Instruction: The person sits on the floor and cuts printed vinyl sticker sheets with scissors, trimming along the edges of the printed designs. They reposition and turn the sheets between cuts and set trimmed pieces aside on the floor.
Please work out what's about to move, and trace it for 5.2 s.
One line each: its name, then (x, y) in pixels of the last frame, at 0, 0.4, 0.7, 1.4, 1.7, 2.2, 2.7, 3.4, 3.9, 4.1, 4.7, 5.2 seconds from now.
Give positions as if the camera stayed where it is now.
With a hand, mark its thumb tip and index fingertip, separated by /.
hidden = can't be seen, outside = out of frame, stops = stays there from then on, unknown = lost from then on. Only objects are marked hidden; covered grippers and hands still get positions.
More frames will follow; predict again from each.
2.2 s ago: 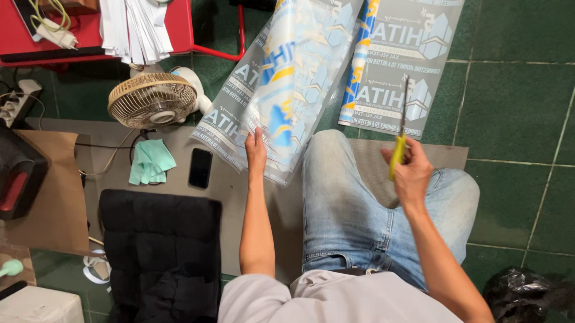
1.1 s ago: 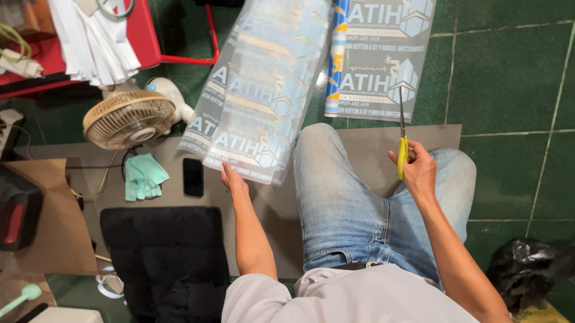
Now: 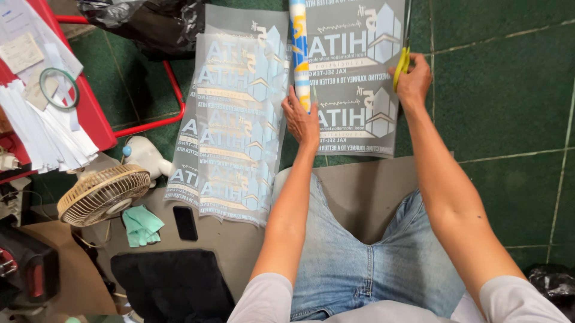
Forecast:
yellow-handled scissors: (404, 54) (463, 39) (514, 47) (516, 64) (418, 161) (380, 185) (376, 177) (374, 175) (373, 174) (372, 174) (372, 172) (372, 163)
roll of printed vinyl film: (301, 45) (317, 62) (326, 61) (319, 52) (306, 85) (284, 89) stops
left hand: (317, 100)/(288, 80) (318, 96)/(296, 83) (336, 106)/(305, 86) (315, 77)/(296, 56) (325, 115)/(321, 110) (352, 136)/(360, 138) (371, 130)/(375, 133) (372, 130)/(373, 132) (372, 130)/(373, 131) (372, 129)/(373, 132) (370, 132)/(373, 135) (371, 134)/(372, 137)
right hand: (381, 59)/(402, 41) (431, 46)/(454, 25) (479, 46)/(504, 23) (493, 52)/(524, 35) (412, 164)/(402, 157) (372, 182)/(365, 183) (364, 180)/(363, 178) (361, 177)/(361, 177) (361, 178)/(361, 177) (360, 179)/(361, 177) (359, 176)/(359, 175) (357, 166)/(369, 170)

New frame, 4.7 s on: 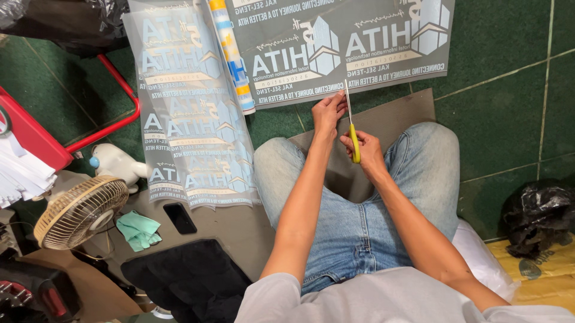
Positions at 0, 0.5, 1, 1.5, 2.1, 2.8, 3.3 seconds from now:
yellow-handled scissors: (352, 127) (350, 117) (350, 105) (349, 91) (348, 79) (347, 62) (345, 40)
right hand: (338, 133)/(339, 133) (334, 123)/(349, 125) (336, 111)/(348, 116) (334, 96)/(345, 102) (335, 87)/(344, 92) (333, 70)/(344, 77) (327, 47)/(341, 54)

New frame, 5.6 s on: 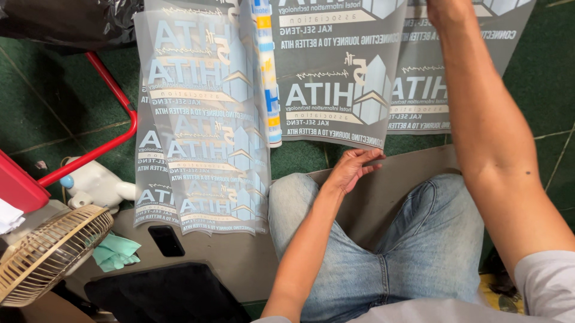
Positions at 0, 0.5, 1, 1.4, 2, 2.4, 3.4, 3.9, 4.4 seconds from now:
yellow-handled scissors: hidden hidden (556, 26) (499, 73) (499, 157) (460, 176) (461, 179) (438, 126) (406, 17)
roll of printed vinyl film: (268, 67) (266, 70) (268, 64) (266, 41) (266, 41) (266, 41) (266, 41) (266, 41) (263, 47)
cut printed vinyl sheet: (436, 58) (436, 58) (436, 58) (421, 43) (479, 29) (315, 98) (215, 121) (207, 129) (207, 129)
left hand: (375, 150)/(380, 152) (377, 158)/(381, 159) (376, 143)/(381, 139) (386, 133)/(385, 135) (383, 135)/(377, 124) (173, 166)/(182, 148) (179, 234)/(171, 239) (319, 139)/(307, 121) (310, 75)/(295, 45)

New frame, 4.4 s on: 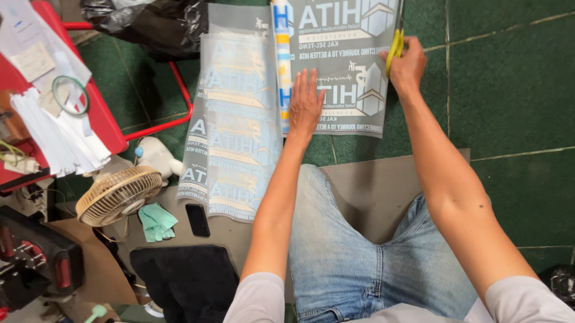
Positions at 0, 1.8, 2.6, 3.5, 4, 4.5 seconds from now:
yellow-handled scissors: (397, 36) (544, 68) (399, 173) (395, 173) (395, 165) (396, 151)
roll of printed vinyl film: (284, 58) (290, 86) stops
left hand: (326, 86)/(314, 62) (381, 124)/(384, 125) (389, 127)/(390, 129) (391, 128)/(394, 132) stops
right hand: (372, 39)/(398, 23) (530, 54)/(552, 48) (389, 178)/(385, 177) (381, 179)/(382, 174) (381, 170)/(382, 164) (380, 154)/(390, 151)

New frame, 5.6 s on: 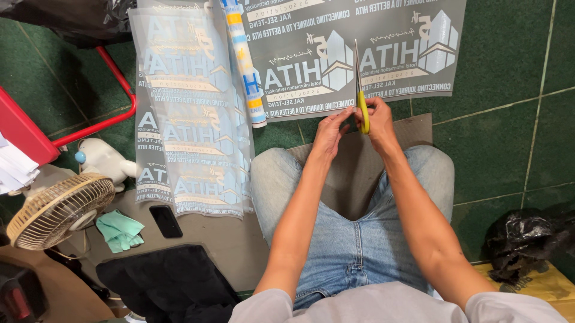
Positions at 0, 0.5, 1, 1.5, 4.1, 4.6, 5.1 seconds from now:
yellow-handled scissors: (360, 93) (360, 73) (356, 49) (355, 27) hidden (458, 30) (504, 50)
roll of printed vinyl film: (244, 61) (245, 56) (243, 50) (242, 50) (241, 46) (238, 28) (238, 28)
cut printed vinyl sheet: hidden hidden (414, 30) (414, 30) (414, 30) (402, 18) (433, 7)
left hand: (350, 104)/(353, 110) (348, 107)/(352, 111) (347, 108)/(351, 111) (346, 110)/(349, 116) (353, 125)/(362, 118) (366, 113)/(368, 114) (390, 84)/(393, 87)
right hand: (347, 99)/(354, 92) (345, 75)/(353, 73) (342, 52)/(348, 50) (339, 32)/(348, 30) unknown

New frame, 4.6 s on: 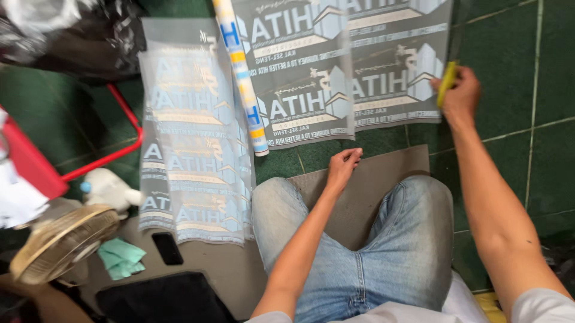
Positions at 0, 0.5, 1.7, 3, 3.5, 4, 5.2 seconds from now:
yellow-handled scissors: (451, 68) (496, 89) (417, 174) (395, 21) (429, 44) (462, 67) (357, 176)
roll of printed vinyl film: (241, 74) (241, 74) (241, 74) (249, 64) (257, 85) (256, 104) (258, 109)
cut printed vinyl sheet: (397, 56) (426, 48) (201, 142) stops
left hand: (365, 143)/(367, 142) (388, 117)/(390, 119) (183, 232)/(188, 224) (291, 105)/(274, 79) (276, 128)/(270, 118) (335, 123)/(339, 123) (346, 131)/(345, 131)
right hand: (425, 70)/(448, 56) (462, 89)/(484, 78) (404, 186)/(424, 176) (362, 25)/(383, 0) unknown

